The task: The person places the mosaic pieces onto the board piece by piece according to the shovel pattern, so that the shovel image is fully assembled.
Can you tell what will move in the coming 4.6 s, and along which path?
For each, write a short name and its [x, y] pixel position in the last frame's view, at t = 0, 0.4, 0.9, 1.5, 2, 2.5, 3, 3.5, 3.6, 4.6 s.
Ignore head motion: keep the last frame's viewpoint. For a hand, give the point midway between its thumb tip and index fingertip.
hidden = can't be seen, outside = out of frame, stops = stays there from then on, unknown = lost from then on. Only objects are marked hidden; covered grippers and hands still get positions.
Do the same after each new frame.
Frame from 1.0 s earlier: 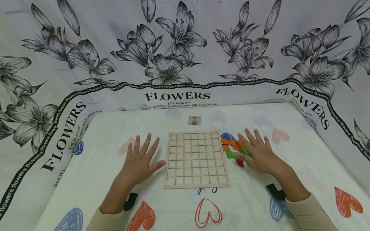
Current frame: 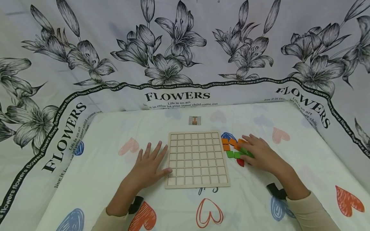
green square tile: [237, 155] [237, 155] [237, 156] [237, 157] [236, 158] [238, 156] [236, 150] [229, 144] [226, 142] [214, 135]
left hand: [165, 159] [168, 163] [173, 169] [172, 171] stops
right hand: [236, 153] [235, 157] [235, 157] [234, 159] [235, 159] [236, 156] [234, 149] [226, 142] [224, 141] [211, 134]

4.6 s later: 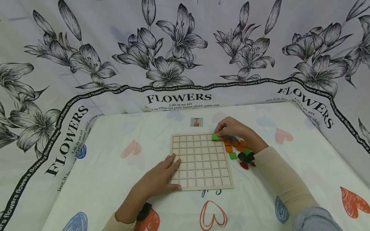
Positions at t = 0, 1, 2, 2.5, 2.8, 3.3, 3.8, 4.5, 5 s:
green square tile: [216, 137] [200, 136] [190, 137] stops
right hand: [213, 135] [197, 134] [187, 135] [186, 136] [185, 138] [188, 142] [190, 158] [219, 156] [230, 156]

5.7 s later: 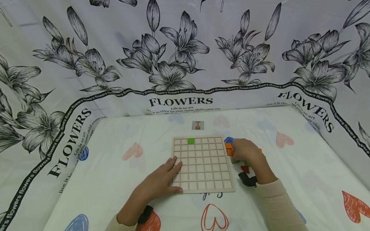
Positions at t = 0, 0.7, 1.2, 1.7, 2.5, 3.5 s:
green square tile: [235, 161] [234, 158] [231, 153] [225, 145] [214, 140] [204, 140]
right hand: [231, 160] [232, 157] [230, 151] [223, 144] [212, 140] [203, 138]

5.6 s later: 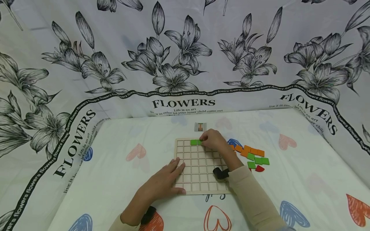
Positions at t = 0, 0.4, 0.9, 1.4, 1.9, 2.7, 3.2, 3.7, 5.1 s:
green square tile: [251, 157] [251, 157] [251, 157] [251, 157] [250, 156] [247, 156] [243, 155] [237, 150] [217, 141]
right hand: [197, 143] [202, 145] [241, 151] [252, 157] [248, 160] [246, 159] [242, 156] [235, 150] [216, 140]

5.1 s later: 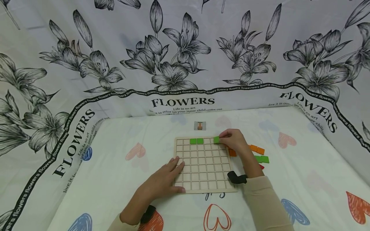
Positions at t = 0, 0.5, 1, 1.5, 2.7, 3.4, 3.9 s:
green square tile: [217, 140] [211, 140] [210, 138] [208, 140] stops
right hand: [216, 139] [210, 139] [210, 137] [208, 139] [208, 140] [229, 143] [228, 147]

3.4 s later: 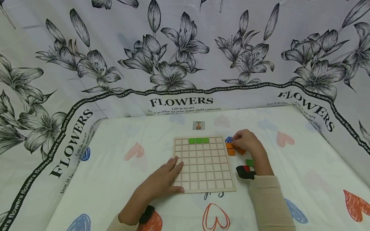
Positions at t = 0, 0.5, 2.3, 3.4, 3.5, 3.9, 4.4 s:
orange square tile: [230, 146] [229, 146] [218, 146] [200, 146] stops
right hand: [228, 143] [227, 147] [216, 144] [198, 145] stops

